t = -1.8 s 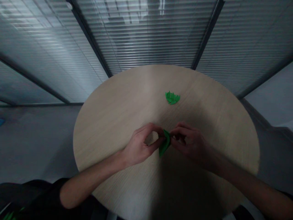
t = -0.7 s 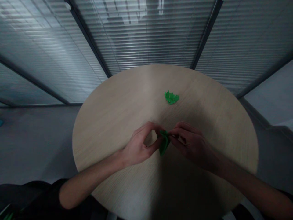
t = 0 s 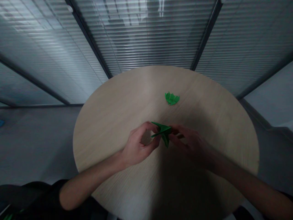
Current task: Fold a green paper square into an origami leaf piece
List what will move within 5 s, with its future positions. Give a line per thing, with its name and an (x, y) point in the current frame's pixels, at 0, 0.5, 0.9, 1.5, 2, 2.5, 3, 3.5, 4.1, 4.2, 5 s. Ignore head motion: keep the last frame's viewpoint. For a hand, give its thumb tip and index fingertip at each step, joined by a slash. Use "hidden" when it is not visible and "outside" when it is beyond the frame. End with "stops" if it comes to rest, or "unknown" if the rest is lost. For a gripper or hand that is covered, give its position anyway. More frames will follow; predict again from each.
folded green paper: (163, 131) (166, 131) (165, 130) (166, 131) (165, 138) (167, 136) (169, 134) (172, 137) (173, 135) stops
left hand: (158, 137)/(157, 135) (162, 140)/(164, 129) (160, 132)/(157, 131) (166, 136)/(156, 141) (164, 138)/(164, 129) (160, 140)/(163, 138) (164, 143)/(165, 141) (164, 143)/(160, 142) (164, 140)/(162, 137) (164, 140)/(162, 139) (162, 138)/(158, 139)
right hand: (169, 136)/(166, 131) (171, 134)/(169, 139) (173, 134)/(167, 132) (171, 134)/(172, 137) (171, 137)/(170, 138) (173, 139)/(170, 138) (172, 141)/(169, 141) (172, 137)/(172, 138) (173, 138)/(175, 139) stops

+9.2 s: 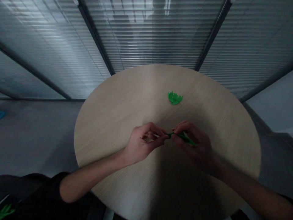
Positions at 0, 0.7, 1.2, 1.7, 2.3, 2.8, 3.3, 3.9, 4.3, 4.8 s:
folded green paper: (180, 135) (179, 135) (178, 137) (178, 138) (178, 137) (178, 136) (177, 134) (176, 136) (174, 136) (172, 135)
left hand: (167, 139)/(162, 138) (167, 140)/(162, 139) (165, 141)/(162, 141) (166, 140)/(164, 136) (166, 139)/(164, 135) (165, 136)/(166, 132) (162, 127)/(167, 126) (169, 139)/(166, 131) (168, 138)/(164, 132) (168, 138)/(164, 132)
right hand: (174, 136)/(177, 137) (173, 137)/(172, 136) (173, 138)/(175, 138) (172, 138)/(175, 138) (173, 138)/(176, 139) (175, 136)/(177, 138) (176, 134)/(178, 137) (172, 137)/(174, 139) (171, 137)/(172, 137) (171, 136)/(170, 135)

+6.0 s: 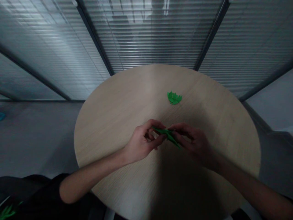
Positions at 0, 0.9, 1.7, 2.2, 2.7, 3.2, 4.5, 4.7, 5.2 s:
folded green paper: (168, 135) (167, 134) (160, 135) (159, 140) (159, 140) (159, 141) (155, 138) (155, 137) (153, 134)
left hand: (167, 136)/(164, 130) (165, 136)/(162, 130) (165, 139)/(165, 132) (167, 141)/(166, 138) (168, 143)/(164, 136) (168, 144)/(166, 139) (167, 143)/(160, 139) (167, 141)/(162, 136) (166, 136)/(159, 136)
right hand: (171, 134)/(167, 133) (173, 134)/(169, 131) (172, 135)/(172, 134) (172, 139)/(172, 139) (173, 138)/(173, 139) (172, 139)/(173, 139) (171, 140)/(172, 140) (171, 139)/(172, 139) (170, 140)/(170, 139)

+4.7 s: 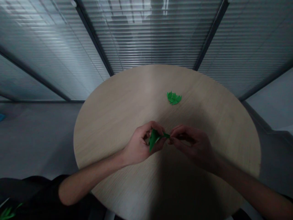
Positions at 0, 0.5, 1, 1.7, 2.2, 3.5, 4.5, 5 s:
folded green paper: (155, 137) (153, 135) (152, 135) (152, 136) (153, 137) (157, 138) (166, 133) (167, 133)
left hand: (167, 142)/(161, 137) (166, 137)/(159, 136) (165, 136)/(159, 136) (165, 137)/(159, 136) (166, 137)/(159, 137) (166, 140)/(163, 137) (163, 137)/(166, 132) (162, 137)/(167, 136)

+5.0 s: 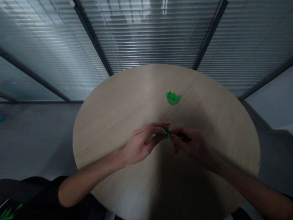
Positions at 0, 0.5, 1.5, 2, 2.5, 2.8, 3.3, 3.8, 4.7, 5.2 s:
folded green paper: (167, 133) (167, 133) (169, 135) (169, 136) (169, 135) (165, 131) (163, 127) (167, 131) (167, 137) (169, 137)
left hand: (162, 137)/(166, 136) (162, 137)/(166, 135) (163, 140)/(169, 137) (162, 140)/(169, 138) (161, 141)/(169, 139) (157, 133)/(164, 131) (163, 139)/(158, 128) (157, 132)/(159, 128) (161, 135)/(161, 132) (161, 138)/(161, 131)
right hand: (169, 136)/(168, 140) (168, 137)/(165, 138) (169, 136)/(166, 139) (168, 137)/(165, 138) (170, 138)/(167, 138) (172, 133)/(166, 132) (170, 133)/(166, 135) (178, 128)/(175, 126) (173, 136)/(167, 132) (172, 137)/(168, 134)

